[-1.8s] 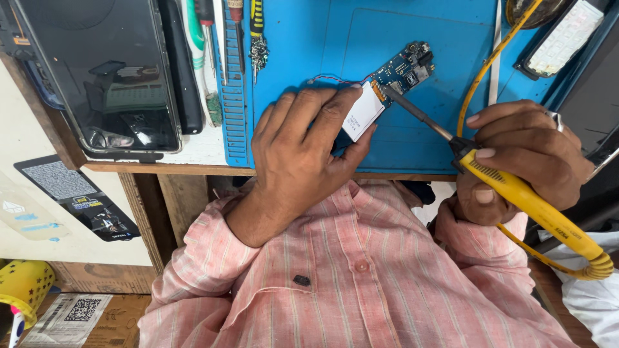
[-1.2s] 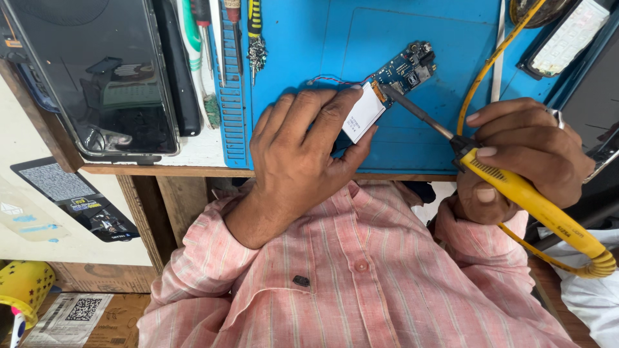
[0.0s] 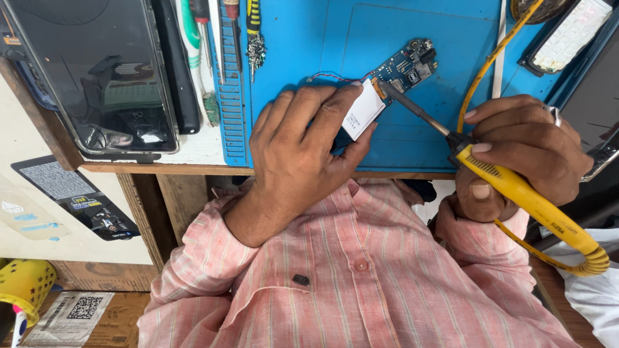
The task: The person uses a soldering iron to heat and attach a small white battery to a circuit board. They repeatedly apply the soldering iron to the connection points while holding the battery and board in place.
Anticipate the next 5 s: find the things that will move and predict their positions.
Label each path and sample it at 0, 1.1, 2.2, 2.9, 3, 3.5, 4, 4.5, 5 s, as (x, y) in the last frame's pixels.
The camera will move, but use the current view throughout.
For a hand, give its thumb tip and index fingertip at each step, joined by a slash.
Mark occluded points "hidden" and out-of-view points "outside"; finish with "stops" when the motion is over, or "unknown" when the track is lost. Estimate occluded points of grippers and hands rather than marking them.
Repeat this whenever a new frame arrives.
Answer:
yellow soldering iron: (499, 177) (501, 175) (550, 174) outside outside (607, 138) outside (588, 155) (604, 146)
small white-backed display module: (362, 110) (361, 109) (356, 111) (352, 24) (350, 23) (328, 0) (333, 23) (394, 187) (394, 187)
blue phone circuit board: (406, 67) (405, 65) (405, 65) outside outside outside outside (441, 90) (441, 90)
left hand: (369, 122)/(357, 86) (367, 121)/(355, 85) (368, 126)/(355, 84) (357, 55)/outside (355, 47)/outside (342, 13)/outside (338, 46)/outside unknown
right hand: (461, 189)/(483, 147) (473, 189)/(490, 150) (539, 186)/(521, 134) (608, 155)/outside (613, 147)/outside (587, 142)/(605, 90) (604, 146)/outside (575, 145)/(605, 108) (581, 139)/(614, 103)

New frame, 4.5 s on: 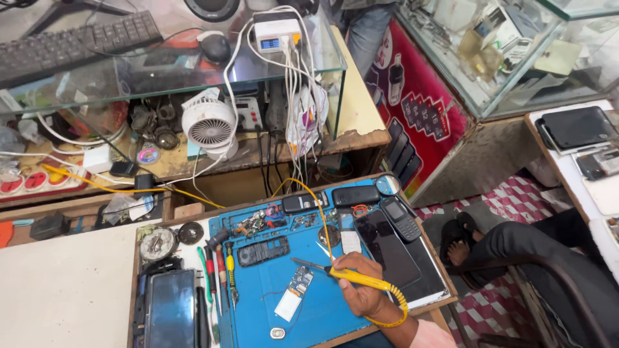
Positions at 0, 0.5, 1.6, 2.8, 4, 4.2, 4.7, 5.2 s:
yellow soldering iron: (350, 276) (353, 271) (348, 284) (362, 275) (370, 293) (363, 305) (357, 308) (360, 310)
small white-backed display module: (287, 305) (287, 305) (287, 305) (287, 305) (301, 322) (301, 321) (297, 319) (303, 320)
blue phone circuit board: (301, 280) (301, 280) (301, 280) (301, 280) (306, 292) stops
left hand: (239, 337)/(203, 300) (242, 343)/(204, 294) (228, 327)/(192, 270) (228, 298)/(262, 174) (311, 332)/(297, 306) (310, 333)/(294, 306) (302, 322)/(293, 302) (300, 306)/(297, 301)
right hand: (340, 274)/(337, 263) (343, 273)/(340, 261) (339, 287)/(336, 276) (353, 274)/(349, 260) (360, 293)/(364, 276) (354, 310)/(354, 296) (345, 313)/(347, 305) (347, 315)/(350, 308)

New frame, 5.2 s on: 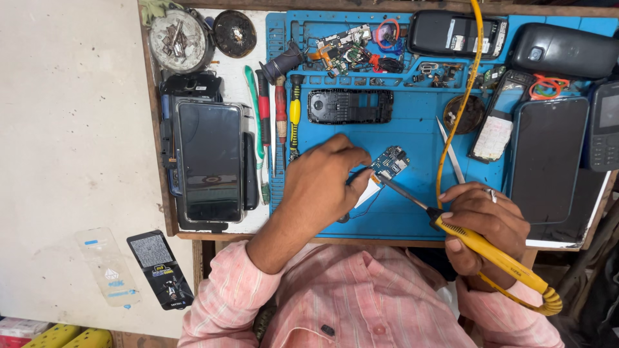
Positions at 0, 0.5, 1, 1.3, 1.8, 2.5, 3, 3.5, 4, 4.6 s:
yellow soldering iron: (470, 238) (464, 236) (460, 235) (458, 235) (456, 237) (457, 236) (461, 241) (498, 240) (464, 236) (414, 179)
small white-backed display module: (366, 189) (364, 194) (362, 196) (361, 196) (360, 198) (359, 196) (357, 195) (341, 194) (341, 191) (337, 143)
blue phone circuit board: (390, 162) (390, 167) (390, 168) (389, 169) (388, 170) (388, 169) (387, 167) (371, 172) (367, 161) (354, 124)
left hand: (370, 173)/(367, 164) (362, 170)/(363, 169) (362, 173)/(362, 170) (364, 177)/(360, 171) (363, 175)/(360, 170) (361, 173)/(358, 169) (359, 171)/(359, 165) (345, 194)/(346, 172) (353, 201)/(341, 160) (347, 109)/(319, 101)
right hand: (448, 238)/(448, 217) (444, 235)/(445, 215) (439, 233)/(441, 213) (435, 233)/(440, 214) (434, 232)/(438, 214) (436, 232)/(442, 214) (442, 238)/(447, 217) (493, 250)/(500, 221) (446, 233)/(450, 206) (413, 178)/(421, 170)

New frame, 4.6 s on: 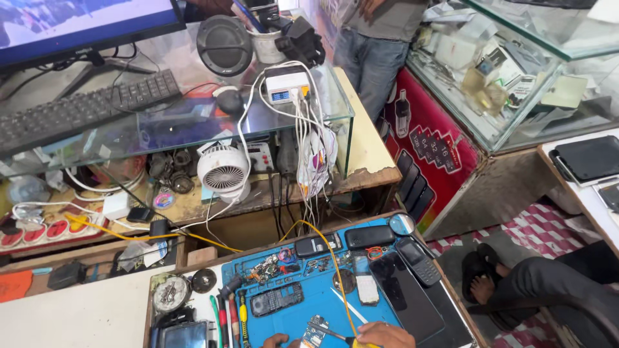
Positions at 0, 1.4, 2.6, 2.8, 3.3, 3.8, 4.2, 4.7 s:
yellow soldering iron: (362, 344) outside outside outside outside outside outside outside
small white-backed display module: (306, 345) outside stops
blue phone circuit board: (315, 330) (326, 344) stops
left hand: (303, 317)/(283, 318) outside outside outside outside outside stops
right hand: (360, 343)/(362, 335) outside outside outside outside outside outside outside

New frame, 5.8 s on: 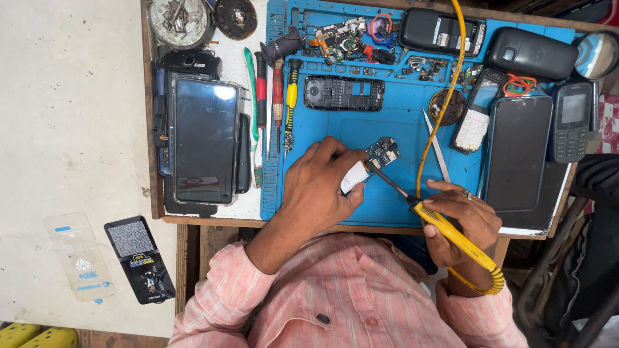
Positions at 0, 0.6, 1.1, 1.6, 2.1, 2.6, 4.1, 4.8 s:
yellow soldering iron: (440, 222) (440, 224) (446, 226) (448, 223) (458, 225) (448, 222) stops
small white-backed display module: (353, 176) (352, 176) (354, 175) (356, 175) (356, 177) (344, 179) stops
blue phone circuit board: (381, 153) (379, 154) (386, 152) (387, 151) (389, 151) (371, 161) stops
left hand: (359, 186)/(365, 156) (359, 185)/(365, 156) (360, 186)/(366, 158) (362, 185)/(368, 156) (363, 188)/(369, 159) (352, 193)/(349, 153) stops
right hand: (427, 217)/(431, 202) (429, 216)/(431, 201) (433, 222)/(435, 206) (433, 217)/(436, 204) (444, 221)/(445, 205) (431, 219)/(437, 201) stops

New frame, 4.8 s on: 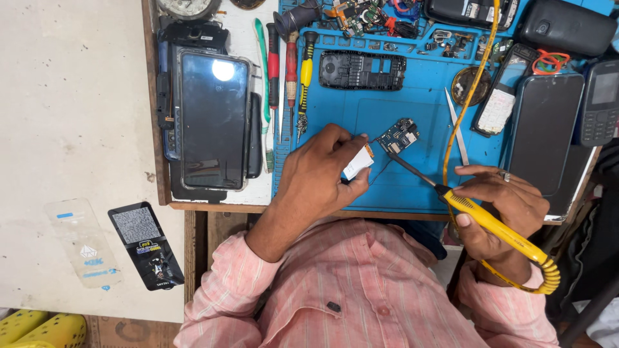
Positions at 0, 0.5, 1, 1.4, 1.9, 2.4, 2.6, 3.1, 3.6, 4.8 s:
yellow soldering iron: (477, 212) (496, 218) (483, 196) (458, 180) (484, 190) (483, 185) (482, 184) (480, 184) (485, 190) (575, 156)
small white-backed display module: (358, 162) (354, 162) (336, 137) (294, 102) (308, 93) (309, 92) (309, 91) (311, 91) (324, 103) (341, 110)
left hand: (365, 171)/(366, 138) (363, 173)/(364, 137) (333, 154)/(335, 124) (285, 83)/(296, 74) (305, 92)/(313, 76) (303, 86)/(310, 88) (302, 85)/(309, 89) (305, 88)/(314, 77) (311, 86)/(325, 91) (355, 128)/(352, 84)
right hand: (460, 205)/(463, 188) (484, 220)/(485, 194) (476, 192)/(481, 171) (442, 179)/(456, 165) (472, 196)/(482, 171) (474, 186)/(475, 165) (474, 184)/(474, 163) (471, 182)/(472, 163) (474, 190)/(479, 168) outside/(602, 139)

